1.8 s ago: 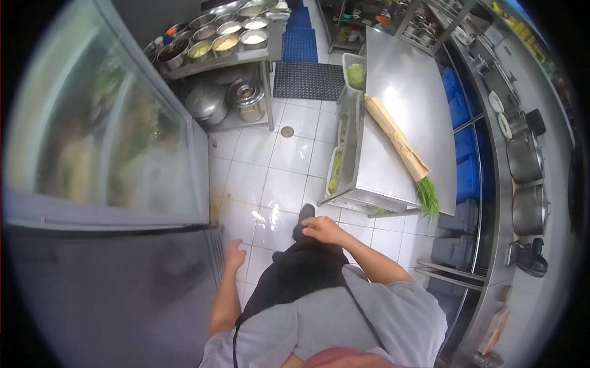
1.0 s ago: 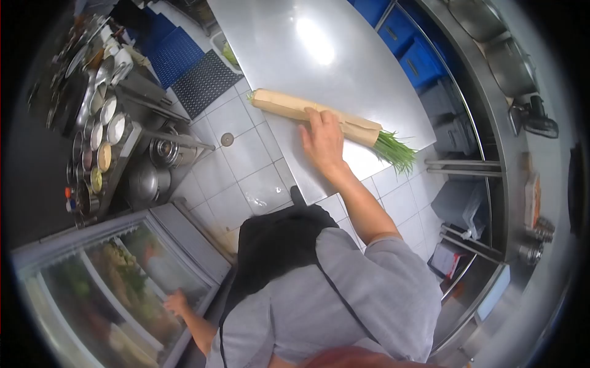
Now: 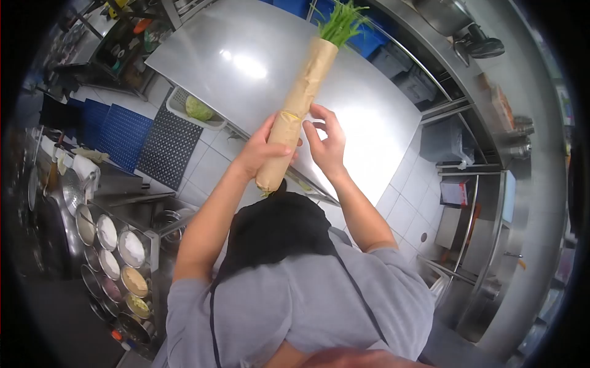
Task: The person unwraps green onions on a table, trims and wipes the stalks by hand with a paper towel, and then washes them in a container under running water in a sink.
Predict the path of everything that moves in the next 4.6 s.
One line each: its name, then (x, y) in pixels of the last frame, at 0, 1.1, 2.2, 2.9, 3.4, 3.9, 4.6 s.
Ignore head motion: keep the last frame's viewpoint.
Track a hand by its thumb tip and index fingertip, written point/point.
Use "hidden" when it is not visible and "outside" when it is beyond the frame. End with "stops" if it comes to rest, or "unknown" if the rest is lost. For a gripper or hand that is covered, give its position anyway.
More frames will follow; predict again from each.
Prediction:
bunch of green onions: (304, 92) (323, 67) (229, 56) (296, 77) (307, 78) stops
brown wrapping paper: (295, 112) (311, 80) (236, 68) (272, 88) (256, 78) (259, 84) (267, 74)
yellow rubber band: (290, 116) (313, 78) (317, 121) hidden hidden (324, 97) (343, 122)
left hand: (290, 150)/(291, 117) (296, 82)/(308, 77) (233, 41)/(238, 45) (261, 56)/(267, 61) (223, 39)/(224, 47) (271, 70)/(263, 59) (278, 89)/(275, 75)
right hand: (308, 122)/(313, 107) (317, 93)/(316, 93) (317, 124)/(317, 121) (304, 94)/(318, 82) (313, 89)/(328, 80) (318, 100)/(324, 98) (351, 112)/(349, 111)

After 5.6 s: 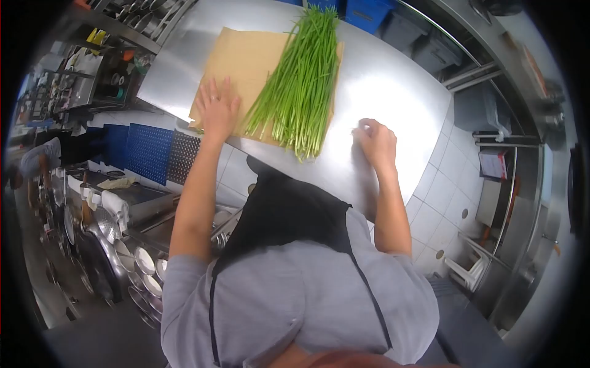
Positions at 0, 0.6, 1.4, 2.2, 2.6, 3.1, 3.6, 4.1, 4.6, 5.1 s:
left hand: (238, 97)/(227, 78) (230, 103)/(222, 86) (185, 153)/(184, 149) (169, 171)/(172, 167) (151, 168)/(154, 168) (129, 153)/(130, 150) (86, 121)/(87, 119) (45, 94)/(44, 91) unknown
right hand: (358, 130)/(363, 127) (358, 122)/(358, 119) (342, 104)/(356, 96) (160, 104)/(161, 97) (112, 136)/(114, 130) (106, 141)/(108, 137) (93, 113)/(96, 111) (44, 102)/(44, 100) unknown

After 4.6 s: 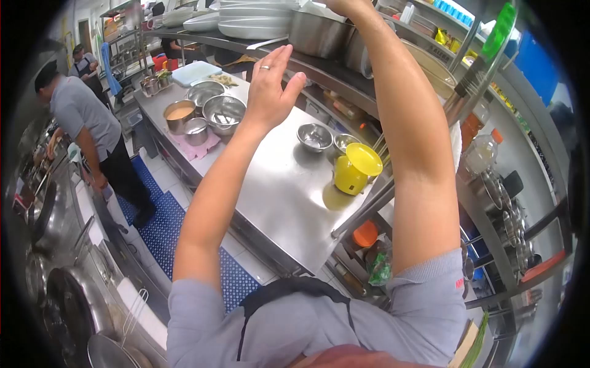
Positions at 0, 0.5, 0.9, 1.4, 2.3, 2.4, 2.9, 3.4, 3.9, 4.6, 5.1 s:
white paper towel: hidden (313, 7) (332, 9) (307, 9) (425, 330) (434, 346) outside outside outside outside outside
left hand: (301, 76)/(289, 48) (311, 40)/(303, 15) (326, 29)/(316, 5) (302, 13)/outside (422, 322)/(426, 311) (432, 338)/(436, 330) outside (459, 363)/(463, 358) (457, 358)/(462, 349) (469, 356)/(473, 346) (471, 354)/(474, 349)
right hand: outside (331, 14)/(331, 14) outside outside (432, 349)/(432, 331) (440, 363)/(441, 346) outside outside outside outside outside/(475, 367)

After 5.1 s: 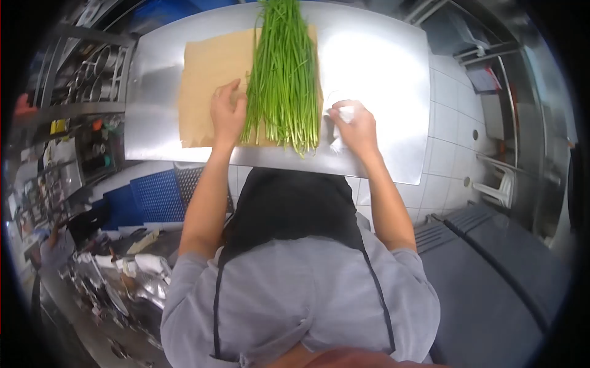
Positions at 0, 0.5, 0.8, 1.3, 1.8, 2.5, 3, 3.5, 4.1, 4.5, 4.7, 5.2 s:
white paper towel: (341, 121) (334, 122) (315, 113) (257, 130) (199, 145) (243, 116) (264, 107) (251, 82) (167, 98) (225, 101) (221, 102) (243, 97)
a few green onion stalks: hidden hidden hidden hidden (244, 87) (249, 80) (231, 86) (240, 90) (331, 89) (240, 29) (209, 79) (213, 81)
left hand: (241, 95)/(237, 82) (259, 125)/(249, 128) (255, 131)/(248, 132) (253, 130)/(249, 116) (201, 152)/(190, 145) (236, 121)/(239, 108) (263, 121)/(267, 108) (246, 89)/(250, 79) (157, 102)/(164, 89) (209, 110)/(221, 92) (215, 112)/(226, 93) (245, 105)/(249, 96)
right hand: (334, 112)/(337, 108) (338, 106)/(336, 94) (321, 113)/(318, 90) (259, 127)/(253, 105) (240, 136)/(242, 130) (278, 120)/(281, 111) (276, 131)/(277, 124) (302, 131)/(306, 124) (409, 122)/(411, 118) (264, 81)/(267, 77) (246, 115)/(250, 111) (268, 118)/(269, 113)

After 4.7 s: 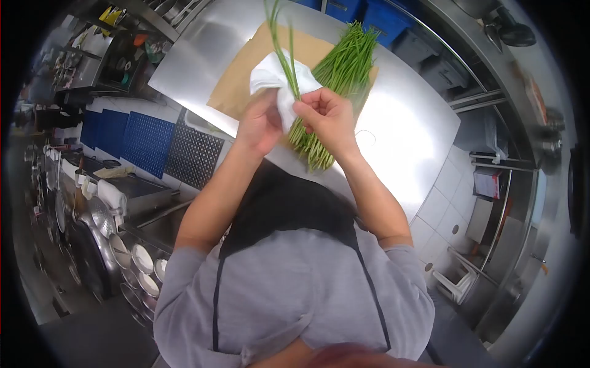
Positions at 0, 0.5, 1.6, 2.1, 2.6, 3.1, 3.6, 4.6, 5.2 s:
white paper towel: (281, 83) (302, 90) (294, 95) (302, 103) (283, 88) (230, 60) (237, 73) (286, 87) (243, 52)
a few green onion stalks: (286, 57) (287, 62) (273, 80) (272, 82) (279, 84) (304, 101) (384, 49) (274, 84) (313, 99)
left hand: (272, 87)/(288, 78) (301, 97)/(307, 93) (285, 96)/(297, 91) (309, 113)/(307, 100) (284, 89)/(287, 81) (222, 55)/(228, 49) (227, 73)/(241, 61) (276, 79)/(286, 74) (236, 46)/(245, 41)
right hand: (297, 106)/(301, 105) (312, 119)/(314, 116) (326, 126)/(328, 126) (324, 130)/(326, 130) (326, 139)/(330, 140) (372, 161)/(376, 163) (407, 94)/(407, 97) (323, 136)/(328, 135) (382, 159)/(385, 162)

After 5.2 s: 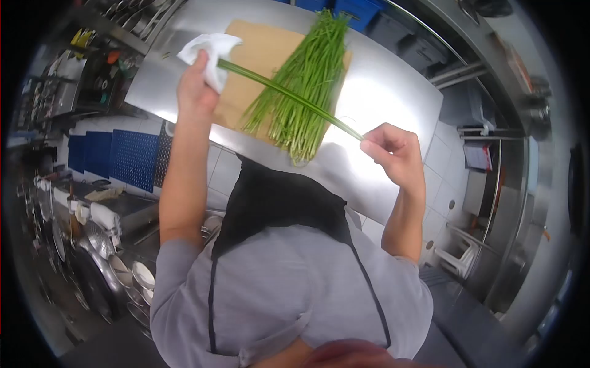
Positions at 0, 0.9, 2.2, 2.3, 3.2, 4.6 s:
white paper towel: (210, 55) (213, 69) (262, 84) (257, 81) (194, 78) (175, 67)
a few green onion stalks: (284, 92) outside (202, 38) (201, 35) (366, 6) (467, 73)
left hand: (202, 50)/(211, 44) (188, 78)/(212, 56) (254, 82)/(269, 81) (247, 79)/(257, 83) (178, 77)/(200, 61) (162, 64)/(176, 54)
right hand: (363, 143)/(367, 146) (357, 67)/(346, 66) (262, 110)/(266, 108) (268, 110)/(276, 113) (402, 71)/(391, 65) (476, 119)/(472, 118)

